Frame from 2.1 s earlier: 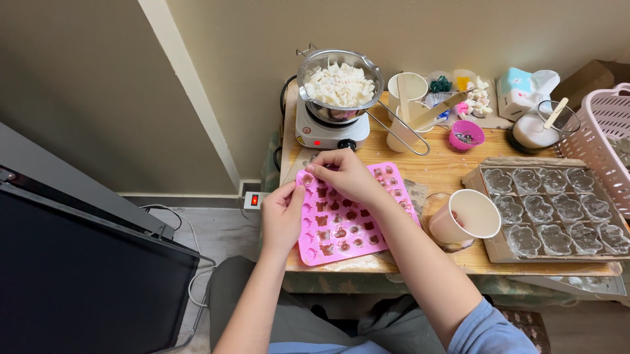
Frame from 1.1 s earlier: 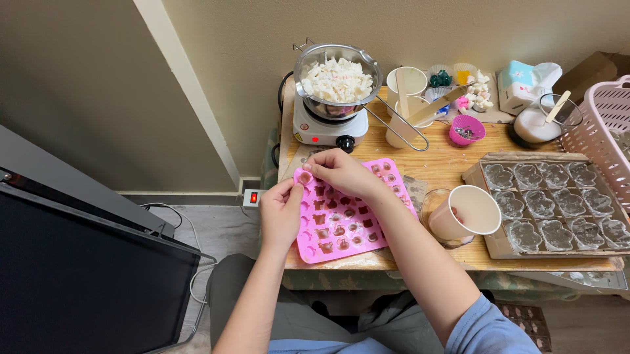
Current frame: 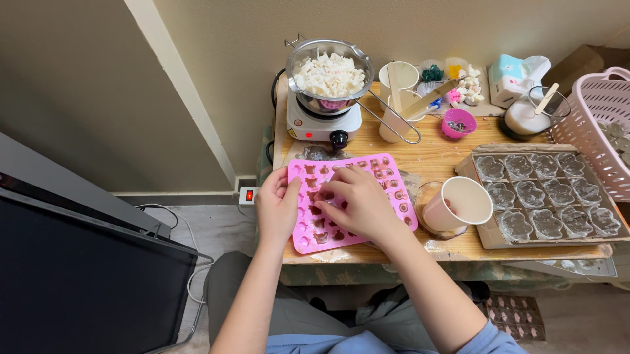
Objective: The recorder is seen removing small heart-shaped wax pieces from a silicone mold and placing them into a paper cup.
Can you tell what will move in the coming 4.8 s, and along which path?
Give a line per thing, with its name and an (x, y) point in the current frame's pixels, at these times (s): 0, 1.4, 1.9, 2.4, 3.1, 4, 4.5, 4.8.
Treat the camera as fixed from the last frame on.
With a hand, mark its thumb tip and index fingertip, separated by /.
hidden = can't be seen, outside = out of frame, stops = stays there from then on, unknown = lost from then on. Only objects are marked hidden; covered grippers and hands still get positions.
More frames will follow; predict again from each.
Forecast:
left hand: (297, 179)/(295, 167) (311, 192)/(292, 163) (312, 187)/(292, 163) (312, 185)/(293, 162) (305, 172)/(309, 171) (303, 163)/(313, 167) stops
right hand: (320, 208)/(323, 196) (358, 245)/(361, 229) (348, 249)/(358, 224) (371, 232)/(392, 216) (342, 221)/(349, 184) (327, 162)/(326, 162) (313, 181)/(321, 156) (317, 168)/(323, 157)

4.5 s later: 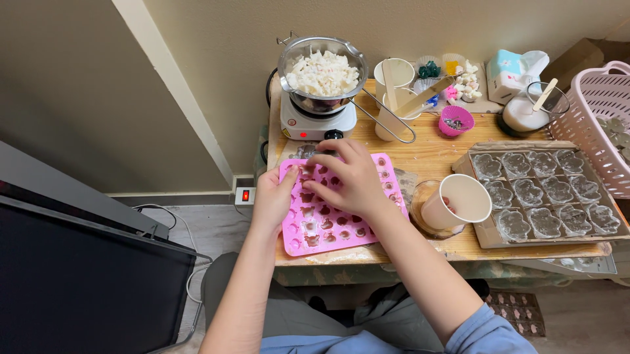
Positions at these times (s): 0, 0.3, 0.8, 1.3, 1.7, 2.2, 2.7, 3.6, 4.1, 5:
small reddish wax piece: (307, 171) (308, 170) (378, 201) (452, 203) hidden hidden hidden hidden hidden hidden
small reddish wax piece: (308, 184) (308, 184) (308, 184) (308, 184) (308, 184) (308, 184) (308, 184) (311, 176) (360, 188) hidden
left hand: (293, 166)/(305, 168) (293, 166)/(305, 168) (296, 168)/(305, 168) (299, 171)/(306, 168) (300, 181)/(305, 168) (298, 175)/(306, 165) (299, 172)/(311, 177) (298, 170)/(309, 176) (300, 170)/(307, 182) (317, 201)/(320, 190)
right hand: (306, 186)/(313, 161) (310, 173)/(316, 162) (388, 207)/(381, 203) (464, 211)/(465, 208) (414, 207)/(413, 190) (320, 175)/(312, 160) (321, 170)/(318, 149) (312, 177)/(315, 167) (367, 189)/(371, 183) (372, 216)/(373, 201)

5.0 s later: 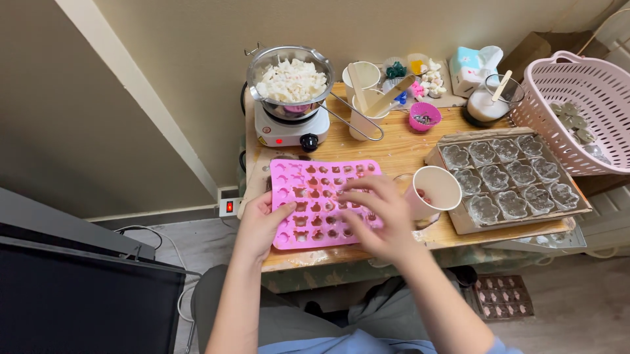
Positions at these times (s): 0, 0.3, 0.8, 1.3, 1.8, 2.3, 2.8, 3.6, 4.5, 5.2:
small reddish wax piece: (300, 192) (300, 192) (297, 193) (295, 192) (333, 196) (429, 185) hidden hidden hidden hidden
small reddish wax piece: (300, 206) (300, 206) (300, 206) (300, 206) (300, 206) (300, 206) (300, 206) (299, 202) (371, 198) hidden
left hand: (294, 205)/(296, 194) (294, 201)/(297, 197) (295, 202)/(298, 200) (291, 196)/(298, 196) (290, 197)/(298, 195) (299, 219)/(297, 193) (300, 212)/(301, 199) (297, 211)/(302, 204) (298, 210)/(301, 202) (300, 215)/(302, 204)
right hand: (343, 214)/(342, 199) (302, 206)/(303, 180) (301, 208)/(301, 184) (302, 202)/(304, 185) (343, 199)/(346, 186) (440, 186)/(447, 176) (375, 208)/(375, 197) (305, 219)/(304, 190) (382, 198)/(387, 188) (399, 205)/(404, 197)

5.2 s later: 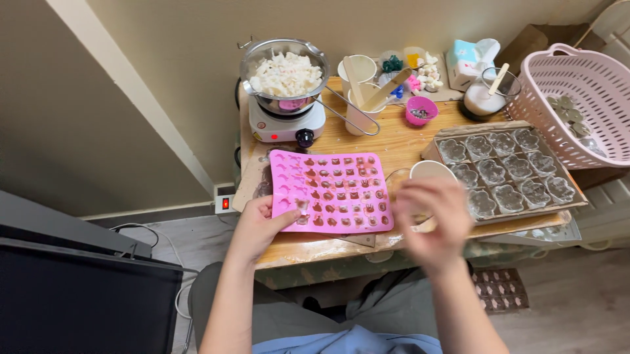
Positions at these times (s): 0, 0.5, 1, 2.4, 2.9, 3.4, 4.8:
small reddish wax piece: (302, 205) (302, 207) (302, 206) (423, 186) hidden hidden hidden
small reddish wax piece: (302, 219) (302, 219) (302, 219) (302, 219) (302, 219) (301, 218) (322, 207)
left hand: (297, 213)/(299, 202) (299, 216)/(303, 207) (298, 216)/(303, 208) (295, 218)/(297, 206) (297, 220)/(300, 205) (299, 219)/(302, 216) (297, 219)/(298, 221)
right hand: (397, 202)/(402, 194) (304, 223)/(304, 197) (305, 219)/(305, 198) (429, 188)/(434, 177) (305, 240)/(304, 207) (306, 230)/(310, 203) (325, 206)/(321, 193)

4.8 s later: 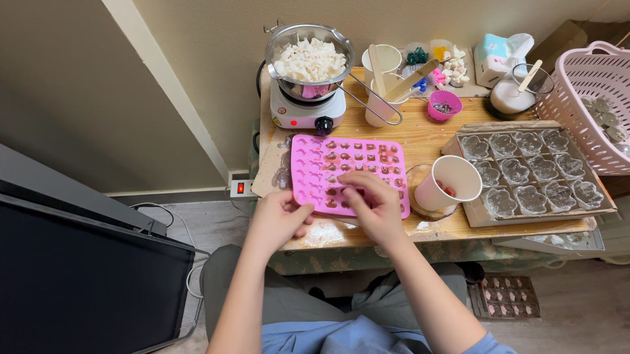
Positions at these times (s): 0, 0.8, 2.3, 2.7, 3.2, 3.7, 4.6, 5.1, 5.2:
small reddish wax piece: (344, 193) (362, 202) (463, 186) hidden hidden hidden hidden hidden hidden
left hand: (314, 206)/(314, 209) (354, 208)/(343, 192) (462, 187)/(451, 182) (409, 181)/(401, 171) (325, 198)/(298, 168) (330, 205)/(326, 187) (332, 213)/(340, 208) stops
right hand: (343, 194)/(340, 182) (372, 211)/(371, 191) (467, 184)/(470, 180) (460, 191)/(471, 185) (356, 215)/(355, 203) (368, 203)/(361, 197) (345, 224)/(348, 198) stops

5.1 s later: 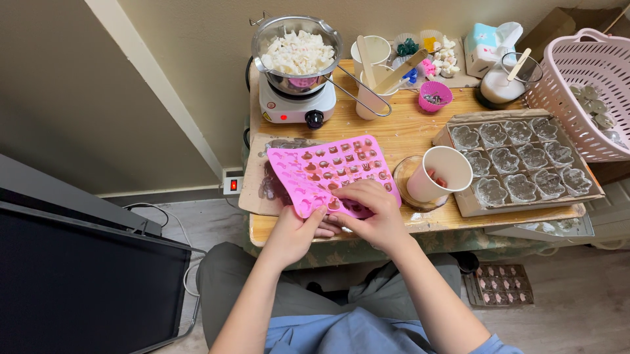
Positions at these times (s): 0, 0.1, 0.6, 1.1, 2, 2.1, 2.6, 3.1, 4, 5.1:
left hand: (324, 208)/(333, 205) (324, 207)/(334, 204) (325, 207)/(334, 202) (319, 208)/(327, 206) (319, 205)/(328, 201) (319, 207)/(328, 202) (318, 207)/(328, 204) (318, 208)/(328, 201) (286, 169)/(307, 169) (326, 215)/(321, 187)
right hand: (335, 216)/(337, 192) (334, 216)/(337, 193) (334, 215)/(338, 195) (330, 218)/(334, 194) (329, 212)/(333, 193) (331, 211)/(334, 194) (332, 205)/(333, 195) (333, 208)/(336, 196) (452, 174)/(454, 168) (336, 213)/(339, 192)

